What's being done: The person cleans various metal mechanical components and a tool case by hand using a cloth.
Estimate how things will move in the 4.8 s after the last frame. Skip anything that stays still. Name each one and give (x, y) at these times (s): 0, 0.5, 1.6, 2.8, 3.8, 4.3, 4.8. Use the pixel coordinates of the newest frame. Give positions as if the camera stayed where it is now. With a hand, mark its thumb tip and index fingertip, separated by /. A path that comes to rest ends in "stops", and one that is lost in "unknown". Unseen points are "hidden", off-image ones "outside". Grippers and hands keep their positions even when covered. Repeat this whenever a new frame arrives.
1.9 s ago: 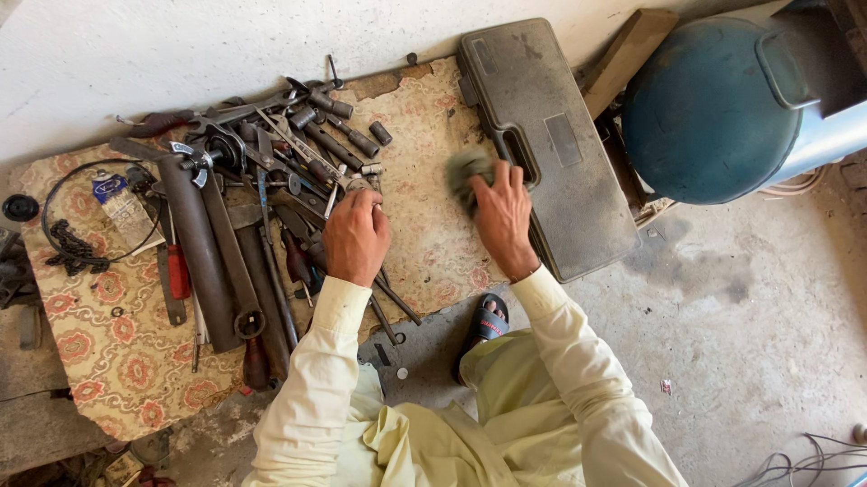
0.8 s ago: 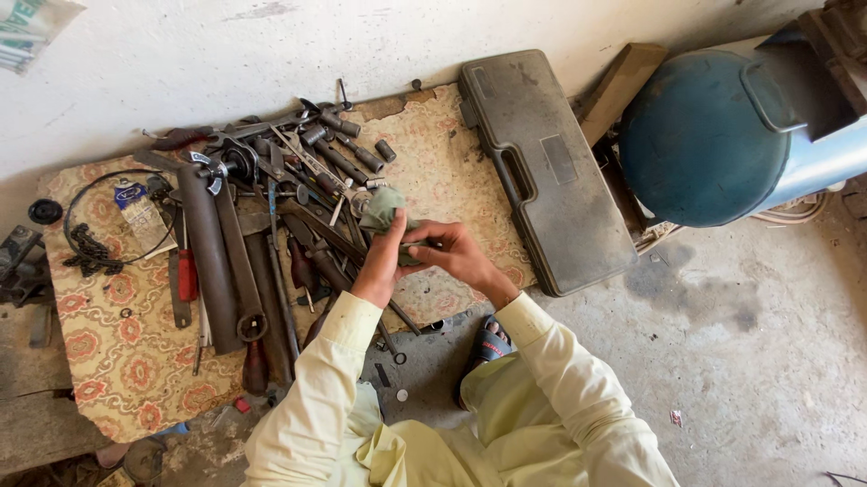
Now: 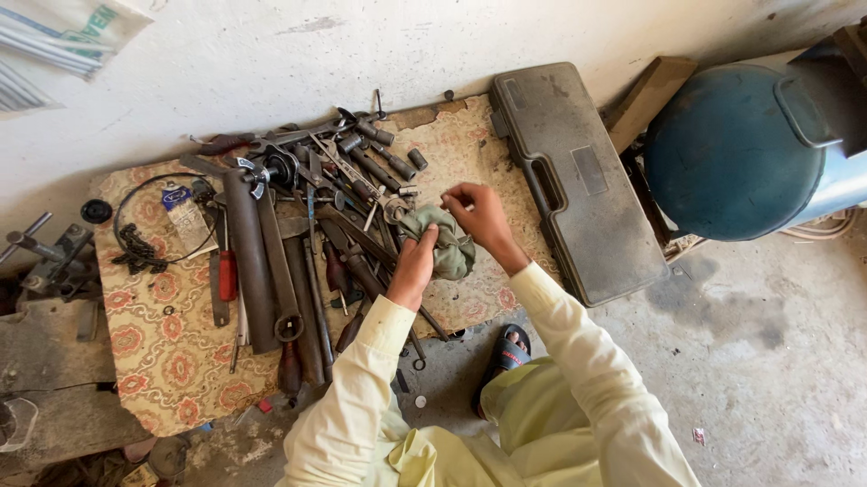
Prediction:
green cloth rag: (442, 241) (445, 247) (450, 226) (435, 256) (412, 232) stops
long dark metal socket tube: (375, 170) (375, 170) (474, 176) (469, 237) (440, 251) (447, 240) (452, 253)
left hand: (433, 226)/(444, 244) (435, 229)/(447, 235) (428, 214)/(448, 219) (438, 218)/(438, 232) (411, 205)/(420, 230) (406, 201)/(411, 230) (417, 205)/(420, 234)
right hand: (445, 201)/(446, 198) (397, 159)/(399, 163) (504, 194)/(499, 197) (481, 245)/(477, 231) (447, 258)/(439, 281) (454, 256)/(460, 242) (465, 240)/(451, 277)

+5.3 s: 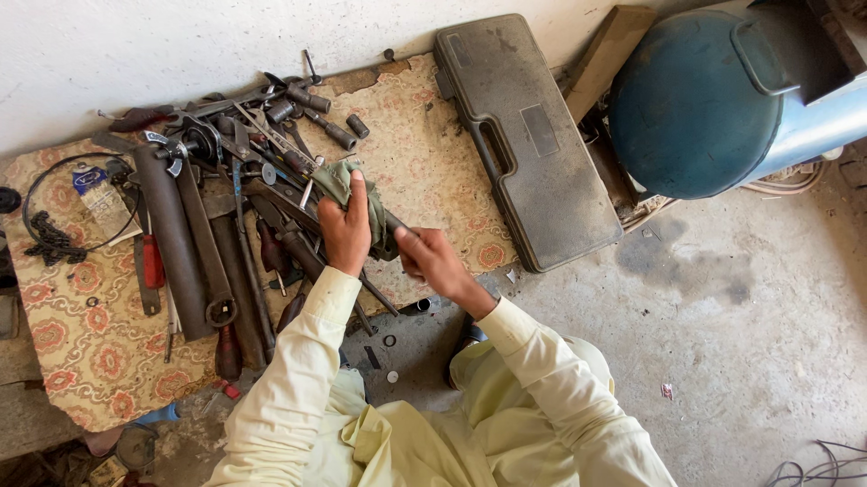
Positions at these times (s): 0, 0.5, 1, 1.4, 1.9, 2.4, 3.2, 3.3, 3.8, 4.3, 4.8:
green cloth rag: (358, 200) (352, 200) (356, 198) (357, 199) (357, 200) (390, 207) (368, 217) (371, 212) (382, 193) (362, 187) (339, 170)
long dark metal socket tube: (394, 225) (395, 225) (398, 226) (400, 227) (401, 225) (396, 191) (408, 223) (416, 210) (402, 222) (391, 231) (395, 224)
left hand: (357, 176)/(369, 208) (352, 173)/(361, 204) (356, 172)/(367, 201) (357, 174)/(364, 198) (353, 174)/(367, 195) (408, 197)/(409, 191) (370, 183)/(378, 187) (360, 180)/(365, 178) (391, 191)/(405, 188) (376, 187)/(378, 178) (368, 183)/(361, 170)
right hand: (400, 231)/(404, 256) (397, 241)/(418, 246) (396, 238)/(413, 234) (416, 215)/(409, 256) (423, 212)/(422, 250) (391, 282)/(422, 276) (425, 227)/(424, 210) (434, 216)/(432, 205) (403, 226)/(404, 205) (387, 247)/(393, 215) (412, 238)/(403, 219)

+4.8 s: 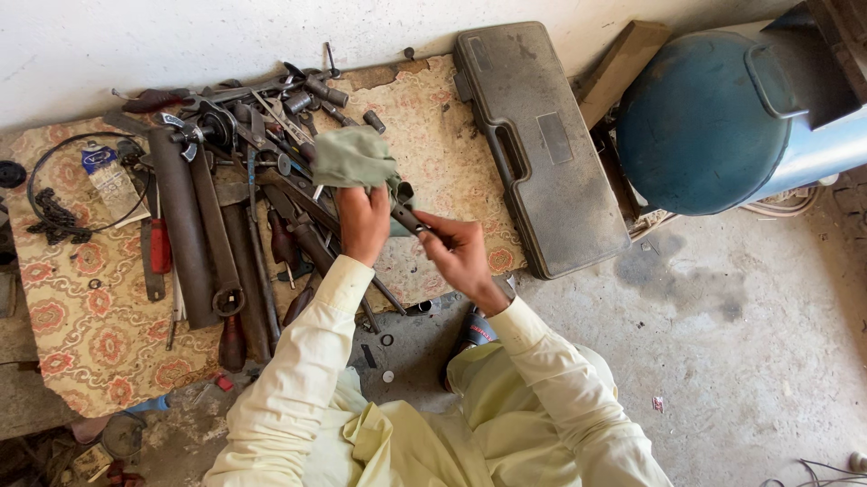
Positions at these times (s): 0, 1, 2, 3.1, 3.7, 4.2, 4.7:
green cloth rag: (355, 162) (443, 247) (444, 234) (396, 199) (382, 207) (404, 218) (395, 190)
long dark metal socket tube: (409, 219) (457, 206) (506, 200) (411, 237) (410, 224) (434, 204) (416, 233)
left hand: (383, 177)/(378, 164) (436, 205)/(436, 232) (426, 194)/(436, 221) (400, 186)/(394, 183) (399, 174)/(385, 202) (374, 168)/(394, 186) (404, 185)/(391, 171)
right hand: (426, 235)/(417, 215) (471, 175)/(469, 181) (529, 156)/(500, 165) (405, 247)/(406, 200) (430, 224)/(417, 214) (467, 188)/(442, 201) (409, 249)/(410, 197)

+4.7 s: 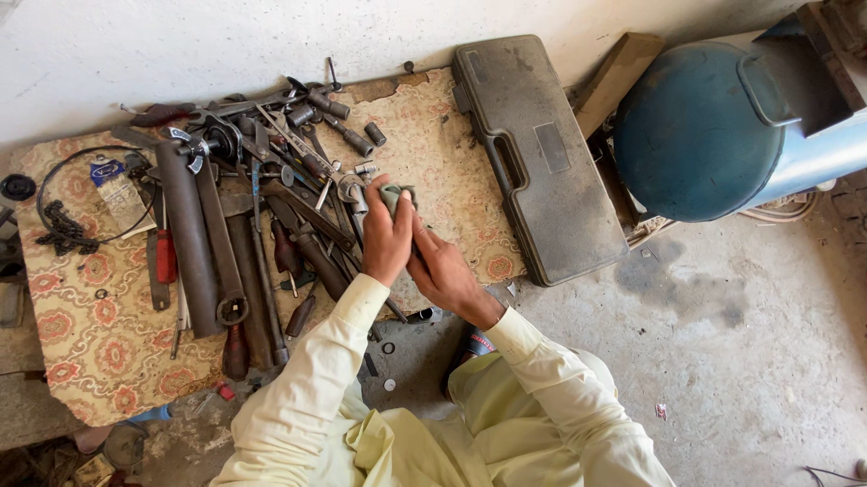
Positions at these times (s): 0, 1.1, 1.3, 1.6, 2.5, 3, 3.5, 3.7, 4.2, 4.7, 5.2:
green cloth rag: (396, 199) (408, 231) (371, 218) (399, 212) (370, 208) (426, 205) (381, 205) (369, 206) (416, 211) (440, 246) (438, 251)
long dark metal socket tube: (416, 241) (436, 218) (409, 234) (433, 190) (411, 235) (402, 220) (423, 232) (417, 232) (446, 217) (468, 216) (499, 136)
left hand: (404, 194)/(392, 180) (419, 195)/(420, 228) (380, 173)/(385, 207) (362, 174)/(388, 165) (368, 172)/(366, 175) (385, 193)/(417, 209) (336, 184)/(379, 179) (324, 185)/(366, 187) (426, 212)/(431, 203) (438, 211)/(455, 229) (443, 224)/(445, 241)
right hand: (409, 257)/(410, 206) (442, 214)/(437, 202) (422, 251)/(418, 222) (452, 202)/(437, 206) (422, 245)/(416, 229) (435, 230)/(416, 254) (422, 233)/(415, 230) (417, 241)/(411, 228) (444, 225)/(439, 214) (476, 204)/(463, 206) (509, 134)/(512, 115)

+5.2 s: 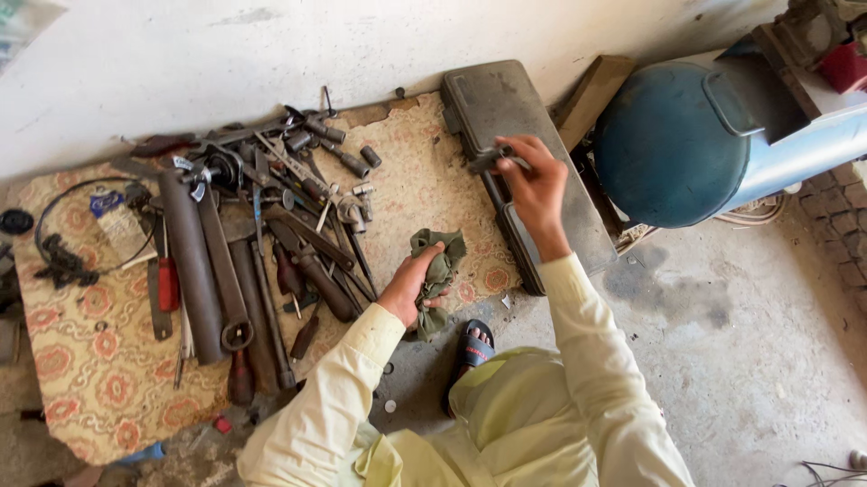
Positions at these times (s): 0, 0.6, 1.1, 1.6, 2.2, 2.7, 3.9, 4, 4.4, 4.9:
green cloth rag: (436, 271) (442, 256) (440, 256) (424, 257) (411, 228) (420, 258) (401, 238) (414, 250) (392, 217) (394, 215)
long dark metal socket tube: (489, 160) (443, 81) (436, 79) stops
short dark metal socket: (370, 157) (370, 157) (370, 157) (372, 162) (435, 215) (424, 246) (421, 259) (415, 260) (422, 258) (424, 258)
left hand: (440, 244)/(443, 261) (444, 233)/(448, 250) (443, 229)/(448, 245) (408, 225)/(423, 227) (382, 206)/(413, 209) (404, 212)/(419, 216) (388, 208)/(401, 227) (386, 212)/(403, 220) (392, 205)/(402, 231) (396, 205)/(407, 231)
right hand: (498, 157)/(499, 140) (443, 79)/(447, 72) (446, 63)/(448, 51) (383, 177)/(367, 156) (437, 236)/(444, 200) (428, 274)/(419, 241) (412, 273)/(406, 244) (410, 278)/(405, 248) (414, 270)/(414, 242) (417, 269)/(418, 240)

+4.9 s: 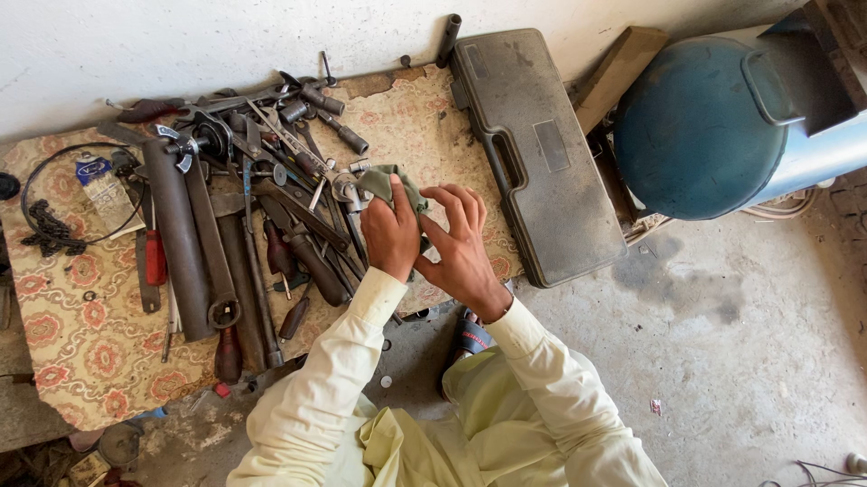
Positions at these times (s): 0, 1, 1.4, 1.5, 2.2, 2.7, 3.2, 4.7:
green cloth rag: (394, 191) (403, 199) (406, 210) (401, 199) (417, 230) (402, 208) (420, 229) (410, 199)
short dark metal socket: (423, 241) (423, 241) (420, 241) (421, 239) (411, 241) (430, 212) (429, 226) (430, 233)
left hand: (397, 180)/(409, 209) (393, 179)/(407, 199) (390, 182)/(407, 194) (390, 178)/(405, 195) (398, 188)/(414, 196) (394, 189)/(412, 186) (404, 189)/(418, 203) (407, 192)/(423, 190)
right hand: (415, 252)/(418, 221) (413, 256)/(418, 220) (414, 257)/(413, 219) (411, 252)/(415, 217) (408, 263)/(407, 226) (425, 231)/(431, 191) (428, 240)/(413, 203) (428, 233)/(420, 197)

